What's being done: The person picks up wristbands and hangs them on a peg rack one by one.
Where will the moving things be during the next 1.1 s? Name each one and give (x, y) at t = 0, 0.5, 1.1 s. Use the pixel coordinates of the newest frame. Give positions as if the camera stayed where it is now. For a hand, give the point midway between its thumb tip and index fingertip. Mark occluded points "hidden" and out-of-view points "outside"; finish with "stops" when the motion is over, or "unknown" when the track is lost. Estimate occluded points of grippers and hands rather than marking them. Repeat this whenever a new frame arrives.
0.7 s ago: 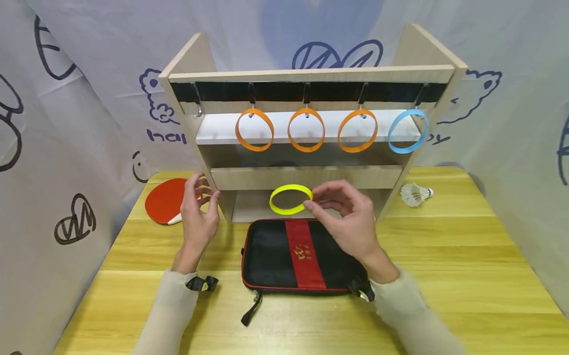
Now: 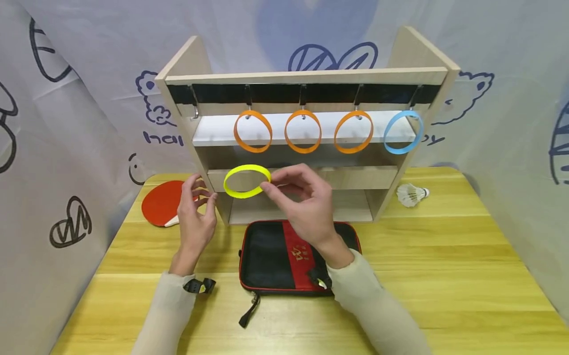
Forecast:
yellow wristband: (247, 181) (203, 158) (199, 127)
right hand: (268, 185) (228, 166) (211, 133)

